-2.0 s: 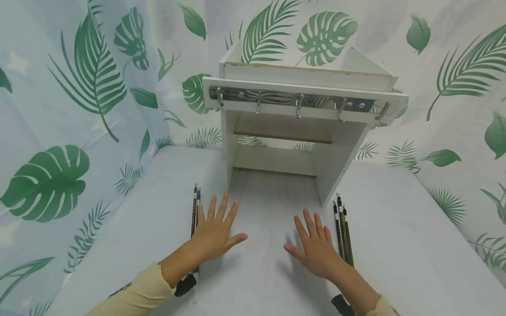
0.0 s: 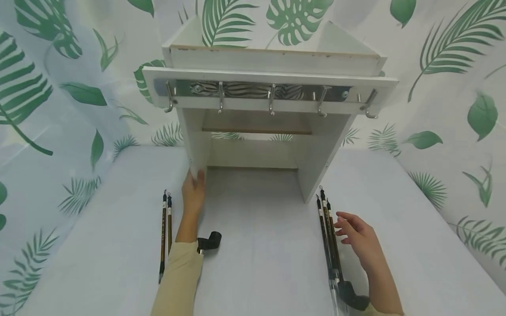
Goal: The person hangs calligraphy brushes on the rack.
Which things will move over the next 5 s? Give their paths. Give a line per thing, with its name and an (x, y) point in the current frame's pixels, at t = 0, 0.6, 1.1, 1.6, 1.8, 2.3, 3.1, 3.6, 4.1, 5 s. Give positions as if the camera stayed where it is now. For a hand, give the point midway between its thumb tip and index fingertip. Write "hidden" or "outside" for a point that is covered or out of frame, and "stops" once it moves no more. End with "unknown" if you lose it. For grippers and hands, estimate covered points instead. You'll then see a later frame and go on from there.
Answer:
reddish-brown calligraphy brush: (335, 242) (335, 245) (334, 245) (334, 243) (334, 242) (342, 229) (369, 191) (367, 189) (361, 191) (359, 191)
right hand: (345, 214) (344, 235) (344, 239) (343, 240) (343, 241) (352, 229) (377, 192) (373, 191) (367, 191) (366, 192)

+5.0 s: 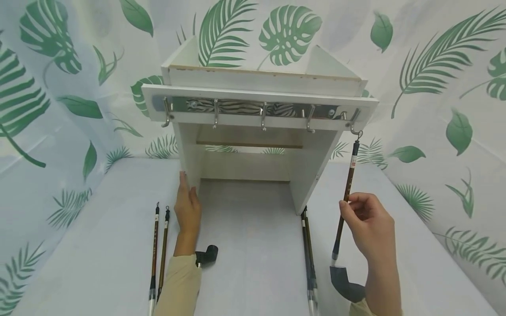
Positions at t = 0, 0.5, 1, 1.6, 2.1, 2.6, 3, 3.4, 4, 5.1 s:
reddish-brown calligraphy brush: (345, 201) (345, 201) (345, 201) (345, 200) (346, 198) (346, 198) (341, 197) (338, 195) (336, 192) (328, 174)
right hand: (352, 201) (352, 200) (353, 199) (352, 199) (353, 198) (352, 198) (349, 196) (346, 196) (342, 193) (340, 196)

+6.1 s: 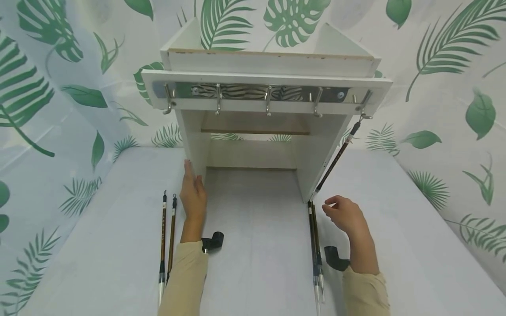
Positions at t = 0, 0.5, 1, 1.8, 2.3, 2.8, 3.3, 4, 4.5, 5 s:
olive-brown calligraphy brush: (317, 241) (316, 239) (317, 240) (323, 233) (331, 217) (341, 205) (351, 196) (354, 188) (347, 184) (334, 188)
right hand: (334, 206) (324, 220) (327, 223) (332, 226) (341, 211) (351, 202) (361, 193) (359, 185) (352, 183) (340, 187)

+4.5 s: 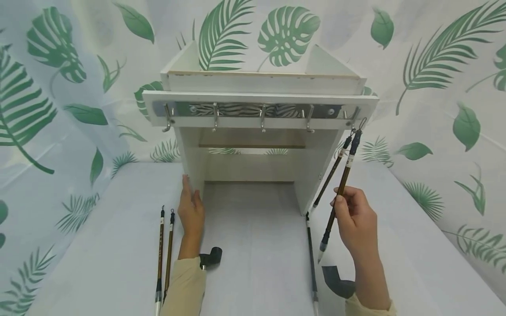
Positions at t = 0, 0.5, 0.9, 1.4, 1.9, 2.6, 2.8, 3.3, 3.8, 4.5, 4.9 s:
olive-brown calligraphy brush: (339, 195) (326, 199) (321, 201) (321, 200) (320, 201) (318, 201) (318, 200) (315, 199) (311, 197) (290, 170) (290, 170)
right hand: (346, 193) (334, 198) (330, 202) (330, 202) (329, 202) (327, 201) (326, 201) (323, 201) (319, 201) stops

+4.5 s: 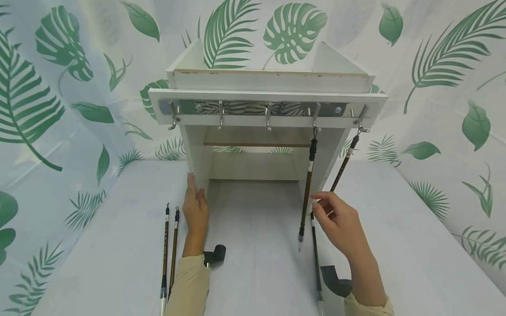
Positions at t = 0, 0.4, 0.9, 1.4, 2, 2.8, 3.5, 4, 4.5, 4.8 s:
right hand: (321, 201) (324, 202) (327, 202) (326, 204) (323, 216) (321, 227) (320, 236) (322, 236) (325, 236) (328, 234)

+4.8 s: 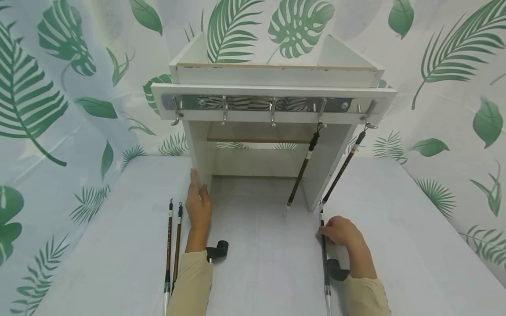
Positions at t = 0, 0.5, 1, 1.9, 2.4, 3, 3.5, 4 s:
black calligraphy brush: (323, 247) (331, 233) (337, 220) (344, 209) (310, 203) (270, 195) (265, 193) (266, 193)
right hand: (332, 232) (339, 220) (347, 208) (358, 195) (325, 189) (284, 185) (277, 185) (276, 185)

